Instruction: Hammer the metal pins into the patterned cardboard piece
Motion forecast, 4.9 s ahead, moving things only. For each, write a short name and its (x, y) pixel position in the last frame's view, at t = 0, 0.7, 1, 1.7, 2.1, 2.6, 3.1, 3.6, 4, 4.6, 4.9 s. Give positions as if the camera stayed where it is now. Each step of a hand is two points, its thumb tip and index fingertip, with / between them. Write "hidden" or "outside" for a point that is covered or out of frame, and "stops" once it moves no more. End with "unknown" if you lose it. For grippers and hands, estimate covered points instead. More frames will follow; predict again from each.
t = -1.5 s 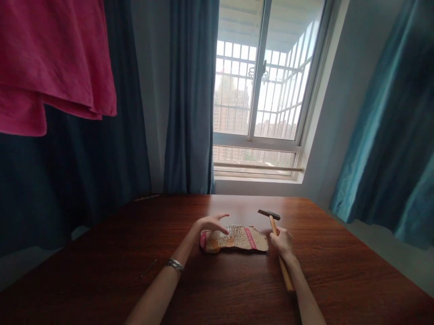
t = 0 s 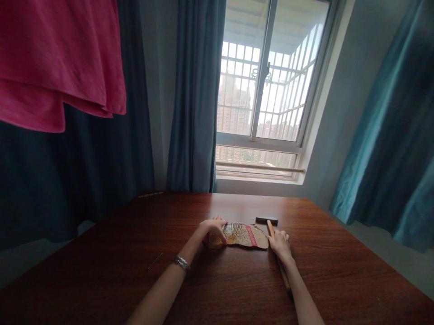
thin metal pin: (155, 262) (155, 262) (155, 262) hidden hidden (234, 242) (234, 240) (234, 236) (236, 238) (248, 222) (246, 219)
left hand: (224, 247)/(229, 225) (219, 211)/(221, 205) (177, 229)/(177, 230) (156, 257)/(159, 258) (190, 239)/(191, 242) (231, 246)/(230, 247) (231, 241)/(232, 243) (236, 234)/(235, 237) (237, 241)/(238, 243) (236, 223)/(237, 215) (244, 223)/(245, 218)
right hand: (270, 236)/(273, 234) (272, 235)/(275, 235) (272, 225)/(269, 222) (266, 230)/(260, 227) (256, 232)/(251, 231) (237, 240)/(235, 247) (238, 239)/(237, 243) (236, 238)/(233, 242) (239, 238)/(236, 238) (249, 219)/(248, 220) (246, 216)/(244, 217)

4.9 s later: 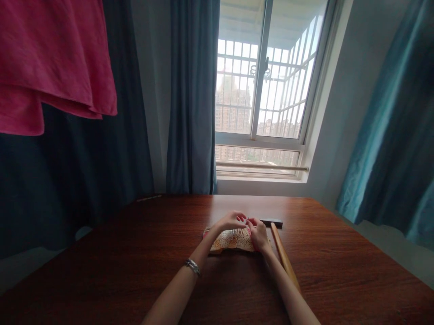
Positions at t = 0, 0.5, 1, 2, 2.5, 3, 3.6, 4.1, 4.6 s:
wooden-handled hammer: (281, 249) (281, 249) (281, 249) (281, 249) (281, 249) (281, 249) (282, 249) (284, 240) (277, 252)
left hand: (245, 227)/(246, 221) (239, 236)/(243, 227) (238, 235)/(242, 229) (245, 229)/(244, 226) stops
right hand: (248, 220)/(245, 221) (246, 226)/(243, 228) (246, 227)/(243, 229) (246, 229)/(243, 230) (247, 230)/(244, 232) (255, 228)/(254, 225) (277, 240)/(277, 238) (273, 220)/(276, 227) (266, 233)/(267, 238)

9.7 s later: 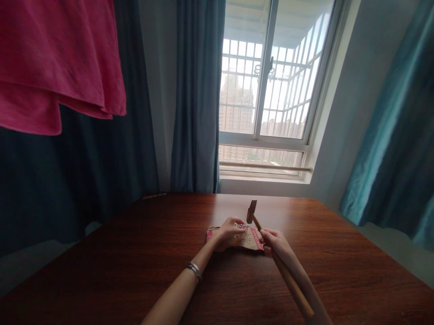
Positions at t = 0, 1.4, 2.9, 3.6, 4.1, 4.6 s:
wooden-handled hammer: (273, 251) (284, 252) (297, 257) (299, 261) stops
left hand: (246, 232)/(246, 226) (238, 239)/(237, 228) unknown
right hand: (260, 230)/(260, 236) (275, 239)/(274, 240) (288, 249)/(286, 242) (255, 253)/(250, 243) (255, 251)/(249, 240) (253, 255)/(249, 243)

